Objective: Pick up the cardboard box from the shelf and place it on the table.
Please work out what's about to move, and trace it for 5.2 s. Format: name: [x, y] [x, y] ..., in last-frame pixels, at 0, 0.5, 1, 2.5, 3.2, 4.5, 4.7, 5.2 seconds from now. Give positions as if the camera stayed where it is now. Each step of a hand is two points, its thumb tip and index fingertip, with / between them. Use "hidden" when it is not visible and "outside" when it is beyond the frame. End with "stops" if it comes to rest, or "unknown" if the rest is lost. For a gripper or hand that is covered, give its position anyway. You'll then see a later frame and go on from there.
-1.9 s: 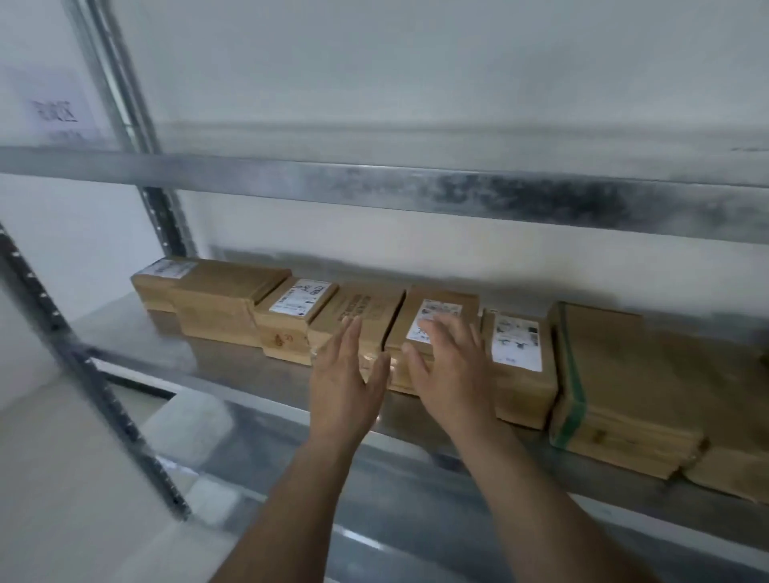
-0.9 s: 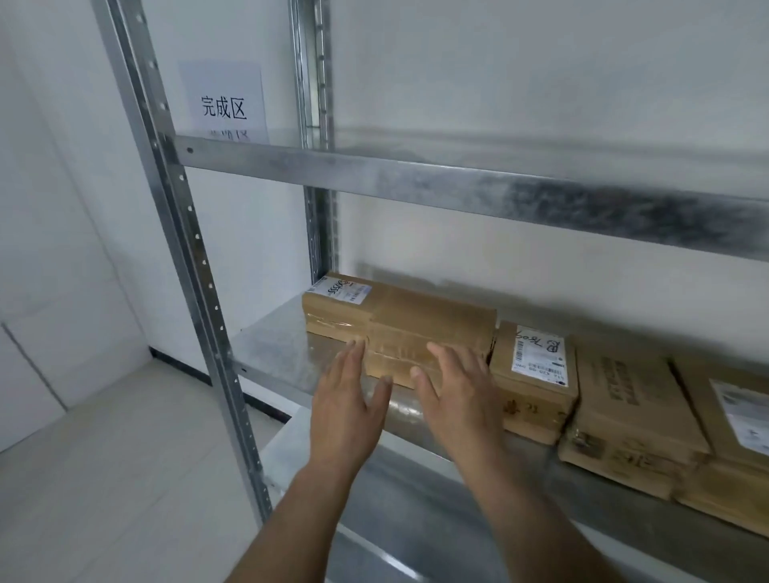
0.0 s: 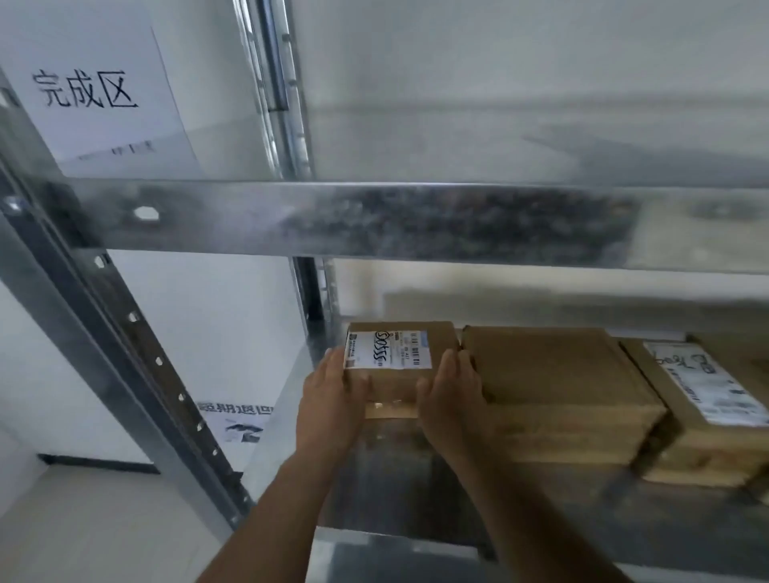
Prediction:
small cardboard box with white and blue label: [399, 364] [377, 370] [365, 405] hidden hidden hidden hidden hidden
left hand: [360, 371]/[355, 345] [332, 369]/[336, 365] [322, 440]/[313, 391] unknown
right hand: [427, 374]/[442, 358] [425, 374]/[434, 375] [415, 439]/[429, 398] unknown

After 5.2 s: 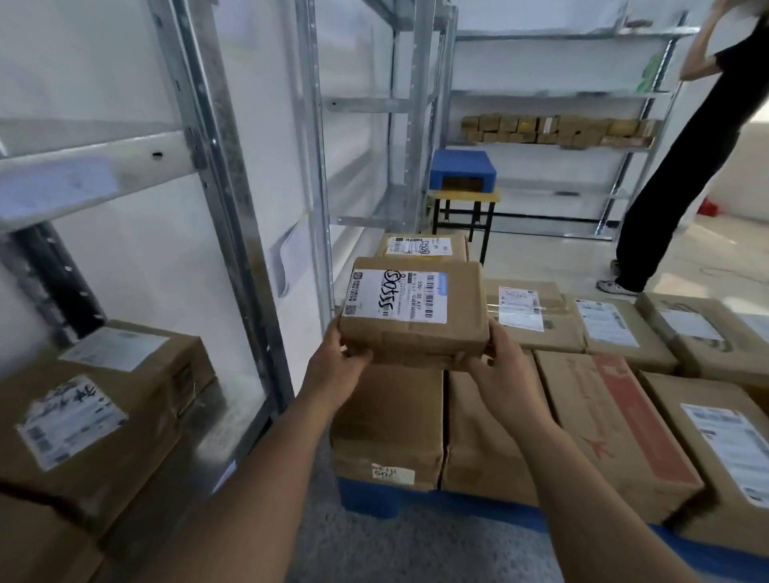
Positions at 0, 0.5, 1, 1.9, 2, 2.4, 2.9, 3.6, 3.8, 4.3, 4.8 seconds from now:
left hand: [373, 343]/[355, 304] [379, 330]/[370, 304] [375, 333]/[361, 306] [291, 484]/[252, 446] [264, 518]/[220, 476] outside unknown
right hand: [458, 353]/[470, 314] [457, 339]/[467, 310] [458, 344]/[468, 315] [385, 469]/[391, 428] [363, 494]/[368, 452] outside unknown

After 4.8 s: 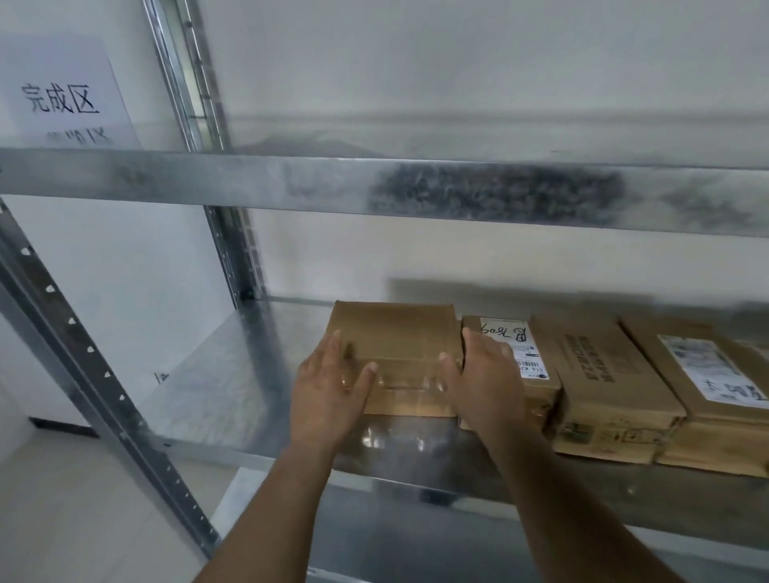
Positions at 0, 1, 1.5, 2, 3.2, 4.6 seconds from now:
larger plain taped cardboard box: [394, 357] [345, 368] [380, 380] [615, 437] hidden hidden
left hand: [371, 363]/[337, 330] [279, 373]/[278, 360] [289, 417]/[280, 369] [528, 485]/[494, 397] unknown
right hand: [445, 349]/[461, 337] [389, 383]/[412, 361] [431, 438]/[469, 395] outside unknown

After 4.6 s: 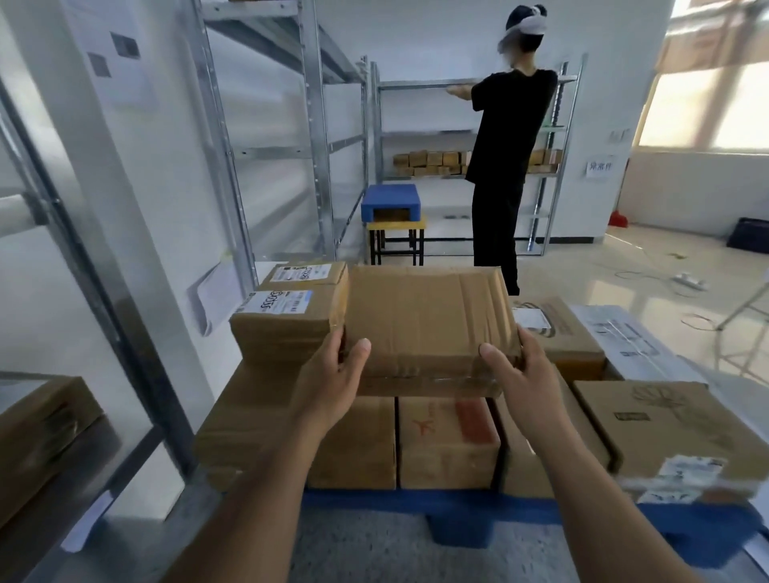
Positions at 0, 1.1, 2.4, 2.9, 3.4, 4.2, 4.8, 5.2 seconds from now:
larger plain taped cardboard box: [427, 329] [393, 289] [378, 295] stops
left hand: [362, 335]/[348, 318] [350, 275]/[338, 271] [322, 335]/[304, 313] [209, 426]/[181, 399] outside unknown
right hand: [483, 344]/[505, 322] [425, 293]/[439, 283] [380, 324]/[390, 301] [248, 402]/[254, 368] outside unknown

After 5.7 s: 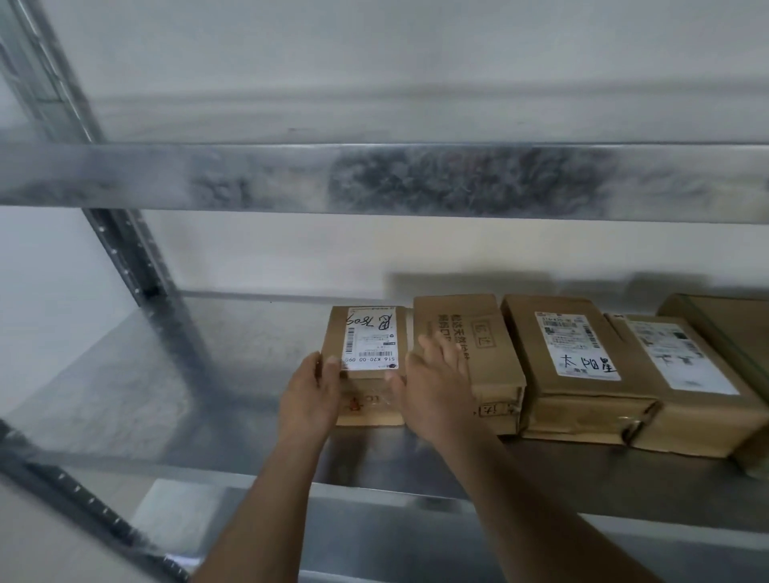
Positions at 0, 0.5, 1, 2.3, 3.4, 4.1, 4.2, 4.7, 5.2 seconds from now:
small cardboard box with label marked 7809: [369, 363] [324, 392] [332, 394] hidden hidden hidden hidden hidden hidden
left hand: [330, 358]/[332, 364] [288, 402]/[298, 392] [298, 450]/[276, 400] unknown
right hand: [386, 365]/[402, 357] [356, 389]/[376, 361] [372, 425]/[382, 364] unknown

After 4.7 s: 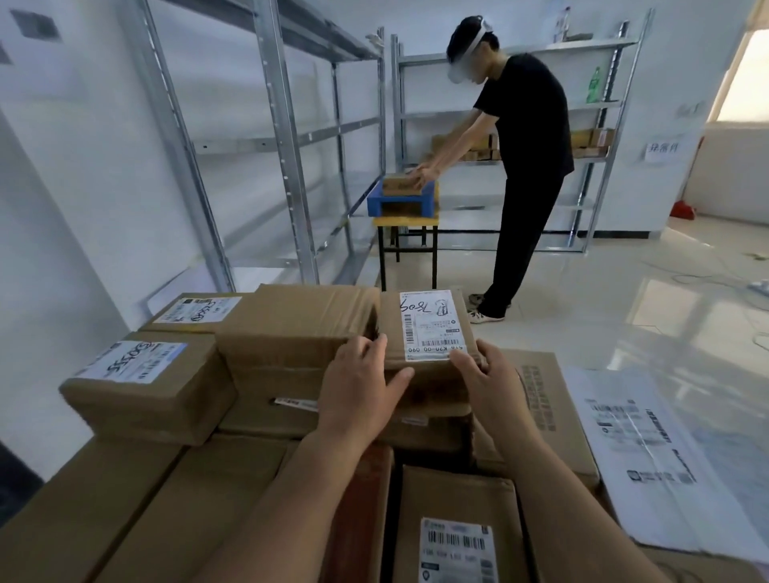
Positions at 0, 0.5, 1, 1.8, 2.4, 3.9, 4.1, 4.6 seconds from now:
left hand: [408, 362]/[380, 323] [382, 358]/[375, 326] [360, 360]/[349, 325] [6, 563]/outside unknown
right hand: [451, 350]/[466, 338] [437, 342]/[446, 355] [420, 347]/[441, 316] [73, 513]/[88, 468] unknown

